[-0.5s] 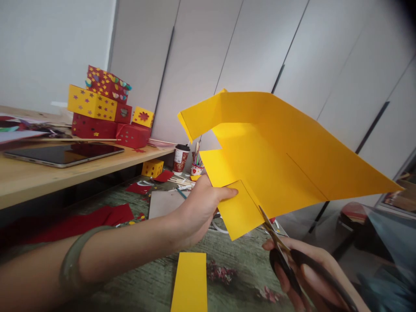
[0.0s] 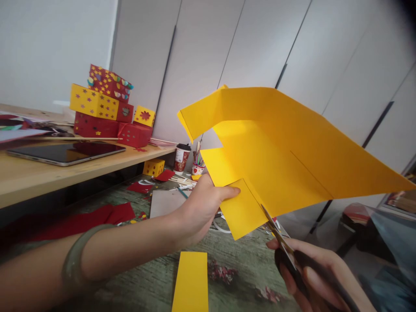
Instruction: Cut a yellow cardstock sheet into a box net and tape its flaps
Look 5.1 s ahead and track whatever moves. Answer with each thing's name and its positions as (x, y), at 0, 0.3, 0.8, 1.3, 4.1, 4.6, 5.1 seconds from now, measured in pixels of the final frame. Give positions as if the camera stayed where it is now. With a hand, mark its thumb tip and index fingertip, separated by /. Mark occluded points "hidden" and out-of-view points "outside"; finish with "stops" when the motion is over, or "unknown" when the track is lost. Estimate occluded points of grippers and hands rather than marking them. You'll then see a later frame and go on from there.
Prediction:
large yellow cardstock box net: (276, 158) (274, 157) (273, 156) (279, 160) (286, 173) stops
left hand: (246, 190)/(245, 169) (246, 188)/(245, 171) (246, 187)/(242, 168) (247, 193)/(250, 172) (251, 201)/(253, 179) (253, 201)/(257, 183) (253, 203)/(257, 184)
right hand: (295, 263)/(288, 287) (290, 264)/(270, 258) (288, 269)/(264, 246) (283, 261)/(262, 244) unknown

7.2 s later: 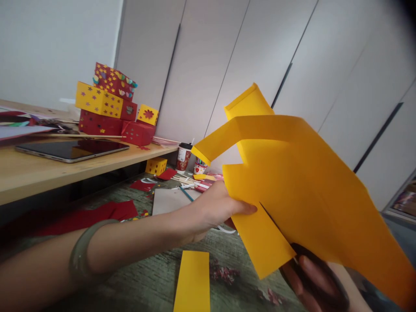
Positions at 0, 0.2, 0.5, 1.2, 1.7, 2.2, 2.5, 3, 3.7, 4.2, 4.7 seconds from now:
large yellow cardstock box net: (292, 186) (289, 173) (219, 163) (242, 204) (246, 204) (228, 224) (227, 235) (221, 191) (228, 202) (231, 205) (217, 214)
black-handled scissors: hidden (286, 255) (287, 233) (289, 233) (306, 234) (326, 232) (326, 235) (297, 233) (279, 249) (273, 259) (285, 259)
small yellow cardstock offcut: hidden hidden (232, 187) (257, 249) (269, 287) (267, 293) (266, 297) (264, 305) stops
left hand: (259, 209)/(264, 194) (250, 194)/(252, 181) (225, 183)/(230, 180) (254, 235)/(249, 231) (281, 275)/(270, 265) (245, 197)/(245, 169) (244, 203)/(252, 205) (227, 181)/(237, 154) (218, 182)/(239, 147) (216, 182)/(241, 142) (223, 181)/(238, 183)

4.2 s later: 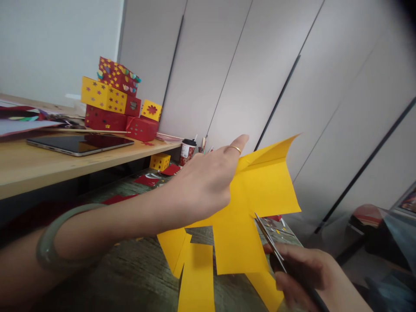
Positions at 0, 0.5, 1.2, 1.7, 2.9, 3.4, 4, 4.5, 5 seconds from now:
large yellow cardstock box net: (235, 199) (222, 207) (222, 204) (221, 205) (220, 208) (218, 206) (213, 190) (248, 229) (259, 205)
black-handled scissors: (276, 253) (289, 253) (290, 256) (291, 253) (291, 254) (290, 254) (287, 251) (326, 276) (329, 230)
left hand: (220, 176)/(246, 136) (228, 175)/(243, 177) (220, 171)/(240, 163) (219, 172)/(243, 165) (218, 171)/(236, 167) (213, 159)/(219, 159) (210, 152)/(217, 154) (231, 190)/(268, 186) (256, 181)/(272, 160)
right hand: (267, 279)/(254, 251) (275, 283)/(258, 262) (282, 280)/(262, 263) (284, 272)/(263, 265) (281, 274)/(261, 269) (285, 277)/(261, 260) (289, 262)/(287, 274) (283, 256)/(283, 237) (299, 226)/(306, 221)

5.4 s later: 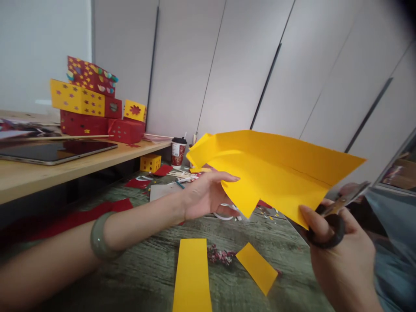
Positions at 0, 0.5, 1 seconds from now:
large yellow cardstock box net: (260, 169) (246, 172) (227, 156)
black-handled scissors: (330, 215) (319, 217) hidden
left hand: (237, 176)/(252, 180) (242, 186)/(255, 196) (234, 174)/(242, 182)
right hand: (299, 206)/(310, 203) (289, 211)/(292, 211) unknown

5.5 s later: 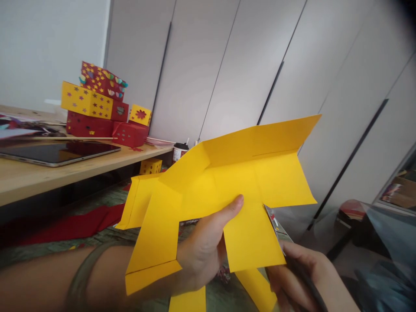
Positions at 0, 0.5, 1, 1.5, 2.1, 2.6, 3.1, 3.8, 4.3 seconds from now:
large yellow cardstock box net: (221, 182) (221, 183) (221, 183) (218, 178) (234, 203) (220, 179) (226, 183) (227, 231) (203, 242)
black-handled scissors: hidden hidden (287, 259) (287, 238) (310, 265) (307, 232) (324, 228) (320, 233) (294, 227)
left hand: (242, 195)/(253, 203) (239, 196)/(255, 208) (237, 196)/(259, 215) (239, 192)/(259, 206) (254, 222)/(266, 226) (242, 191)/(252, 200) (245, 200)/(252, 205) (298, 242)/(290, 186) (230, 191)/(232, 195)

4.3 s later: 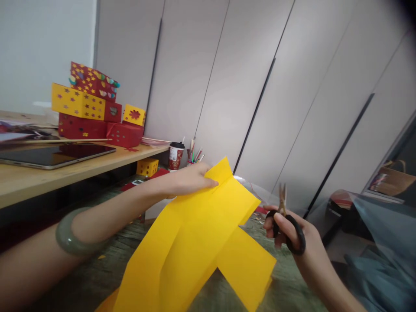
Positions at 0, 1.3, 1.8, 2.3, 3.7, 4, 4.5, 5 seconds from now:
large yellow cardstock box net: (198, 234) (200, 231) (177, 187) (168, 176) (235, 165) (223, 172) (222, 165) (222, 163)
black-handled scissors: (283, 217) (273, 225) (274, 251) (224, 282) (280, 198) (270, 213) (274, 222) (258, 235)
long yellow cardstock offcut: hidden hidden hidden (180, 300) (237, 223) stops
left hand: (222, 185)/(225, 190) (220, 182)/(221, 194) (185, 154)/(192, 155) (176, 147)/(181, 145) (240, 212)/(245, 198) (228, 188)/(236, 187) (224, 190)/(225, 182) (222, 189)/(223, 176)
right hand: (272, 213)/(263, 211) (259, 226)/(256, 230) (252, 270)/(248, 244) (218, 264)/(219, 258) (264, 189)/(268, 187) (251, 204)/(257, 199) (267, 222)/(262, 221) (253, 245)/(246, 232)

